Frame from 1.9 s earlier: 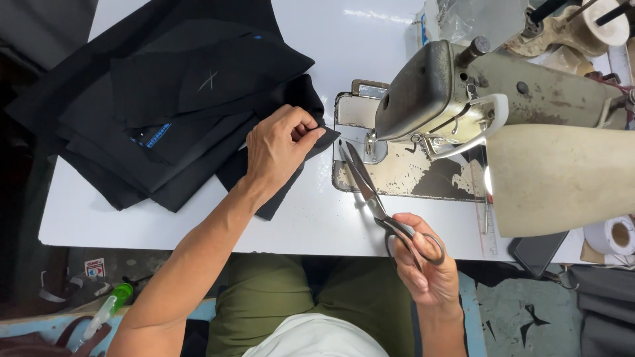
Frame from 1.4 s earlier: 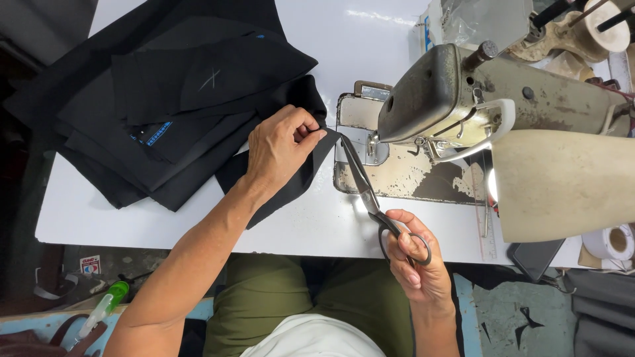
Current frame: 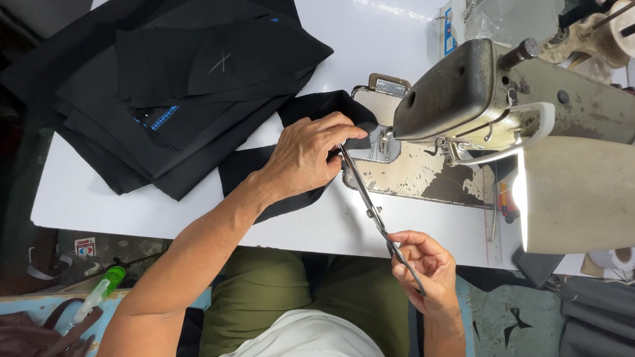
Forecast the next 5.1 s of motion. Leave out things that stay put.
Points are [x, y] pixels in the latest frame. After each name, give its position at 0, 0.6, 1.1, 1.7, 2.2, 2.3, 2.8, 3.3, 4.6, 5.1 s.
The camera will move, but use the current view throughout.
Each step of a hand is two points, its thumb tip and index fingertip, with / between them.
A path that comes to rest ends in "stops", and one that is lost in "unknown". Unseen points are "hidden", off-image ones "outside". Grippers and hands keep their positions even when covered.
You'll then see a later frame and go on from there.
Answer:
metal tailor's scissors: [377, 218] [405, 226] [439, 204] [446, 197] stops
black fabric strip: [283, 194] [297, 195] [299, 198] [316, 205] [311, 206] [317, 209] [356, 207] [354, 229] [350, 200] [348, 199]
black fabric strip: [322, 107] [330, 96] [341, 106] stops
left hand: [329, 154]/[361, 136] [333, 141]/[363, 111] [346, 173]/[362, 159] [366, 171]/[378, 170] [363, 167]/[369, 166] [370, 168]/[376, 168] [364, 159]/[386, 161] [388, 197]/[390, 205] [384, 156]/[384, 150] [385, 173]/[389, 165]
right hand: [393, 266]/[392, 237] [421, 273]/[418, 246] [433, 240]/[448, 219] [440, 224]/[449, 199] [418, 216]/[436, 188] [365, 220]/[415, 176] [391, 162]/[397, 145] [382, 175]/[403, 156] [386, 181]/[375, 176] [384, 173]/[393, 153]

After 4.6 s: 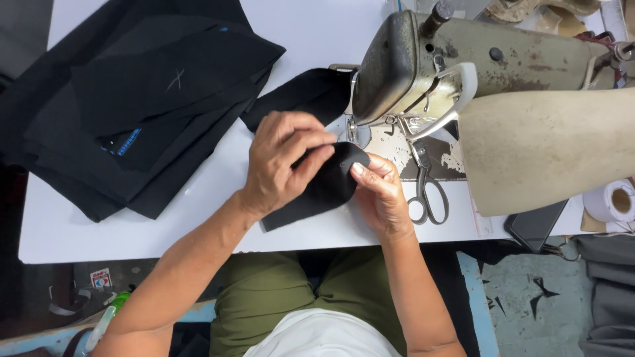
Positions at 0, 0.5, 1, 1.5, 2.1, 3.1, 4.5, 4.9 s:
black fabric strip: [317, 193] [313, 193] [310, 194] [302, 189] [301, 196] [305, 194] [304, 204] [303, 205]
thin metal rod: hidden hidden hidden hidden hidden [452, 233] [380, 209] [378, 211]
left hand: [334, 145]/[334, 139] [342, 161]/[343, 153] [339, 154]/[341, 150] [323, 141]/[322, 134] [326, 146]/[326, 135] [327, 153]/[331, 139] [339, 179]/[341, 165] [339, 183]/[340, 170]
right hand: [356, 169]/[345, 166] [347, 161]/[353, 140] [342, 156]/[348, 151] [470, 181]/[478, 165] [469, 176]/[468, 166] [469, 255]/[472, 242] [386, 224]/[391, 210] [385, 226]/[389, 212]

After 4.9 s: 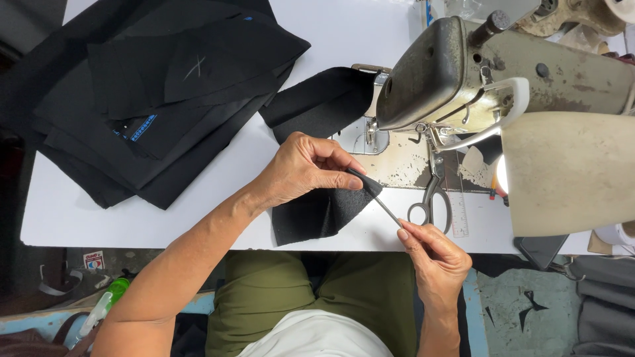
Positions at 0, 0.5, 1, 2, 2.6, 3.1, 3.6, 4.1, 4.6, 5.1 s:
black fabric strip: [322, 206] [322, 207] [322, 207] [321, 206] [323, 202] [320, 202] [317, 203] [336, 195] [341, 211] [338, 210]
thin metal rod: [393, 217] [391, 217] [392, 217] [389, 215] [408, 218] [479, 186] [479, 179] [486, 190] stops
left hand: [362, 187]/[363, 173] [363, 187]/[364, 173] [363, 183]/[363, 171] [364, 184]/[365, 173] [358, 172]/[359, 168] [348, 159]/[358, 155] [359, 170]/[362, 157] [355, 121]/[360, 111] [371, 158]/[375, 142] [358, 152]/[359, 136]
right hand: [400, 233]/[405, 219] [397, 232]/[403, 219] [398, 233]/[404, 220] [394, 229]/[400, 217] [411, 230]/[418, 219] [487, 208]/[489, 196] [479, 190]/[476, 180] [317, 270]/[324, 255] [348, 173]/[388, 134] [335, 176]/[369, 139]

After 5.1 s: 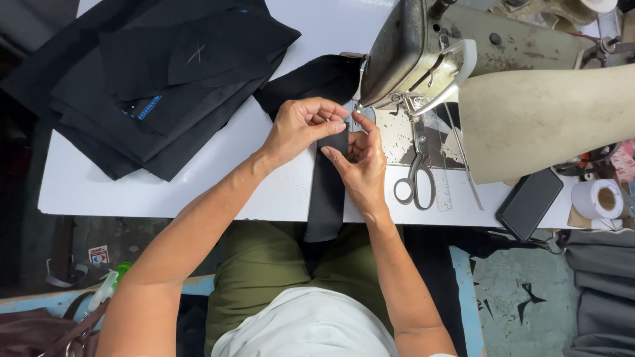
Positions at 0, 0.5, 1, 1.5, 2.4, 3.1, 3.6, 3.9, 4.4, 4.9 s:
black fabric strip: [328, 181] [330, 177] [341, 177] [339, 179] [340, 179] [342, 179] [345, 182] [347, 181] [344, 180] [346, 175]
black fabric strip: [308, 84] [308, 84] [308, 84] [308, 84] [308, 84] [305, 68] [303, 81] stops
left hand: [346, 126]/[346, 112] [340, 118]/[341, 102] [353, 126]/[353, 111] [350, 131]/[350, 117] [350, 127]/[351, 119] [333, 106]/[343, 95] [345, 137]/[349, 137] [346, 146]/[346, 143] [353, 146]/[355, 131] [356, 139]/[357, 120]
right hand: [326, 150]/[356, 115] [330, 150]/[353, 125] [359, 131]/[359, 121] [354, 130]/[353, 128] [357, 128]/[356, 128] [356, 127]/[357, 133] [359, 129]/[363, 123] [370, 135]/[360, 132] [374, 140]/[361, 122] [376, 137]/[364, 119]

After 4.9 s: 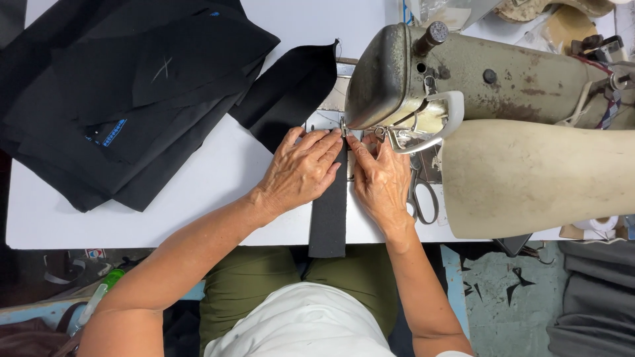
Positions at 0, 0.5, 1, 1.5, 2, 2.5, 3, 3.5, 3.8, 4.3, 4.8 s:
left hand: [339, 163]/[341, 143] [339, 162]/[342, 143] [326, 130]/[335, 125] [335, 111]/[325, 116] [334, 106]/[330, 116] [332, 126]/[332, 124] [338, 245]/[332, 236] [334, 232]/[331, 231] [331, 223]/[326, 236] [329, 220]/[328, 228] [336, 223]/[333, 233]
right hand: [363, 156]/[350, 138] [362, 158]/[350, 137] [355, 162]/[338, 153] [353, 161]/[339, 154] [354, 159]/[340, 153] [361, 158]/[342, 147] [371, 195]/[354, 186] [370, 208]/[353, 205] [368, 209]/[353, 206] [369, 210]/[354, 205] [365, 209]/[345, 198]

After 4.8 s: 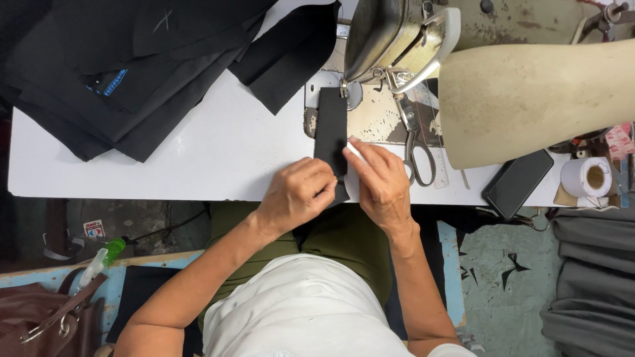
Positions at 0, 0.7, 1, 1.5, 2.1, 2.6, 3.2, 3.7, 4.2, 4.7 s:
black fabric strip: [331, 145] [330, 151] [328, 149] [328, 144] [332, 125] [332, 109] [329, 86] [328, 68] [330, 47] [329, 32]
left hand: [334, 176]/[331, 186] [340, 126]/[339, 97] [339, 126]/[340, 102] [340, 131]/[342, 104] [340, 133]/[341, 109] [340, 133]/[342, 113] [336, 146]/[329, 142] [333, 133]/[328, 128] [328, 118]/[330, 104] [331, 111]/[329, 86]
right hand: [363, 164]/[344, 150] [348, 154]/[339, 164] [344, 153]/[337, 160] [345, 151]/[336, 155] [350, 149]/[337, 146] [348, 148]/[337, 147] [349, 141]/[337, 133] [350, 126]/[340, 116] [352, 118]/[339, 105] [356, 117]/[342, 100]

